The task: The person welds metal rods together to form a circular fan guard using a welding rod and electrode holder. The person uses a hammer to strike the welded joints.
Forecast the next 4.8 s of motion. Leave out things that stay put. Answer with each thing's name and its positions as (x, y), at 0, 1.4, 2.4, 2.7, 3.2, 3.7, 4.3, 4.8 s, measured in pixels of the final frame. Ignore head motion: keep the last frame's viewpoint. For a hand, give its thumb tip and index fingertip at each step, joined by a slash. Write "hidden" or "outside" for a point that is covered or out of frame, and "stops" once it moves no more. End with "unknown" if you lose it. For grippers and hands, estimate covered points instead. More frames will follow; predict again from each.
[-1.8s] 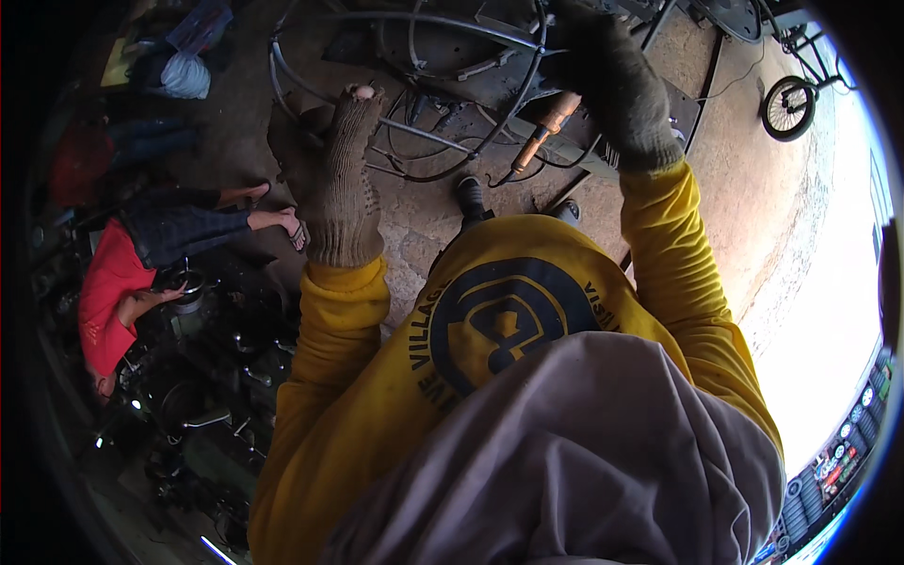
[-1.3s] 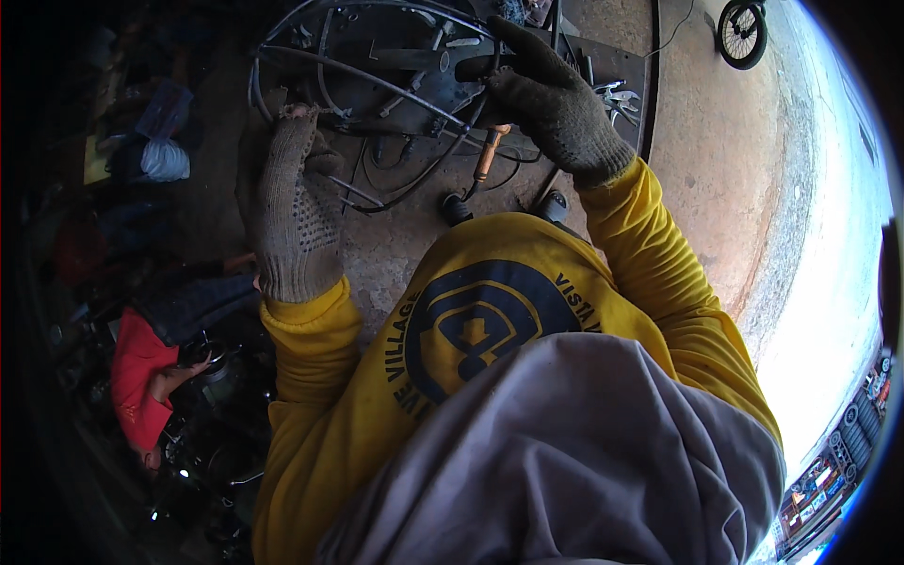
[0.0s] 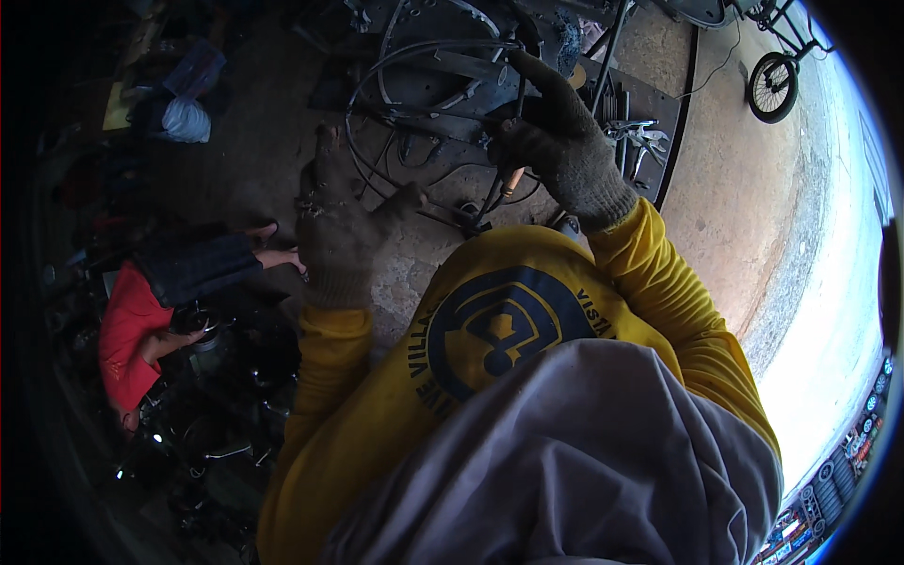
circular wire fan guard: (435, 130) (427, 182) (435, 210) (454, 202) (452, 199) (453, 200) (451, 202) (461, 185)
metal hammer: hidden (579, 38) (552, 151) (540, 148) (503, 149) (506, 150) (593, 124) (543, 148)
left hand: (391, 173)/(338, 129) (450, 235)/(422, 175) (467, 267)/(414, 200) (482, 230)/(433, 174) (484, 233)/(432, 171) (489, 235)/(437, 177) (465, 235)/(394, 203) (486, 198)/(403, 187)
right hand: (512, 129)/(513, 64) (583, 36)/(570, 26) (549, 177)/(550, 163) (543, 174)/(545, 153) (525, 173)/(521, 156) (527, 167)/(528, 155) (589, 156)/(590, 147) (548, 172)/(550, 153)

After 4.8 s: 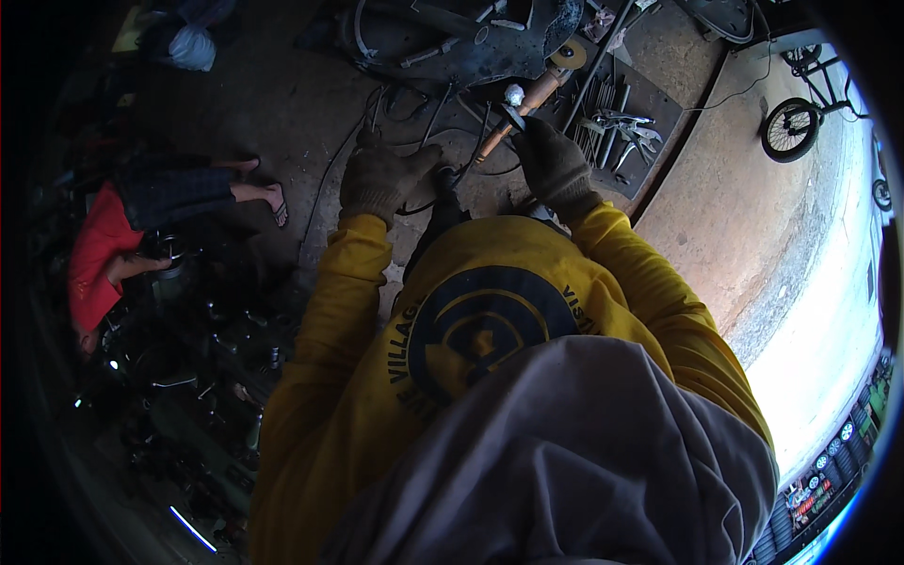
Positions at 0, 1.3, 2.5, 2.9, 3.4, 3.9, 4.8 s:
circular wire fan guard: (421, 138) (420, 139) (406, 139) (407, 137) (408, 137) (404, 136) (396, 136)
metal hammer: (514, 114) (478, 95) (490, 89) (487, 97) (490, 90) (493, 82) (479, 114)
left hand: (442, 155)/(364, 133) (439, 153)/(367, 144) (425, 154)/(354, 157) (427, 153)/(354, 156) (425, 151)/(355, 156) (423, 153)/(345, 148) (410, 150)/(335, 137)
right hand: (514, 140)/(521, 122) (499, 122)/(499, 109) (496, 122)/(502, 112) (501, 131)/(504, 124) (505, 135)/(504, 125) (515, 122)/(506, 106) (522, 126)/(495, 102)

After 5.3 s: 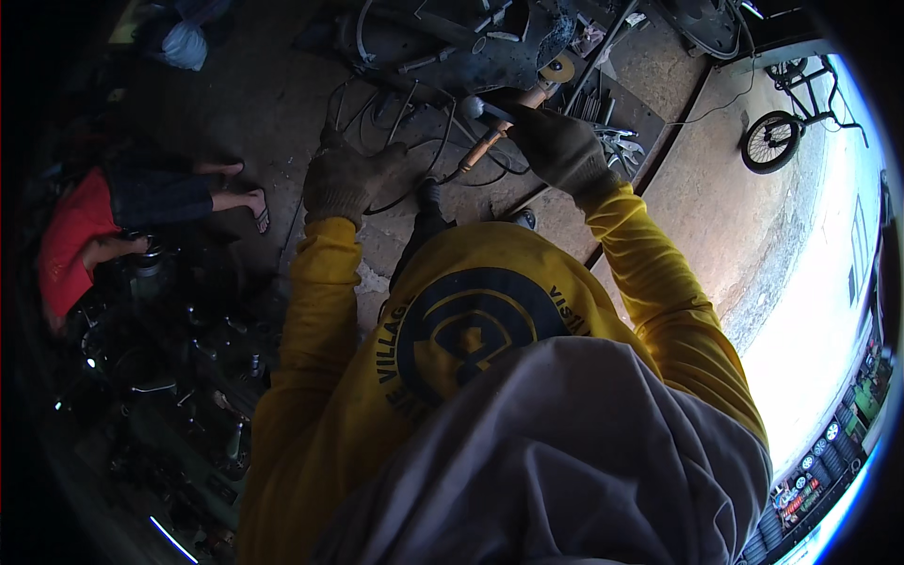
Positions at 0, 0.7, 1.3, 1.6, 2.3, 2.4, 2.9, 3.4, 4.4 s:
circular wire fan guard: (393, 137) (345, 110) (352, 76) (373, 91) (380, 131) (384, 131) (384, 178) (383, 149) (388, 95)
metal hammer: (493, 112) outside outside outside outside outside outside outside hidden
black electrode holder with welding rod: hidden hidden hidden hidden hidden hidden hidden outside (661, 172)
left hand: (402, 151)/(326, 135) (347, 155)/(274, 116) (352, 130)/(268, 73) (358, 128)/(279, 76) (376, 185)/(353, 111) (398, 205)/(363, 120) (393, 242)/(359, 172) (402, 214)/(357, 145) (419, 130)/(382, 97)
right hand: (517, 129)/(502, 102) outside (563, 14)/(568, 9) (609, 75)/(605, 67) (439, 122)/(429, 91) (439, 117)/(426, 88) outside outside (607, 187)/(613, 180)

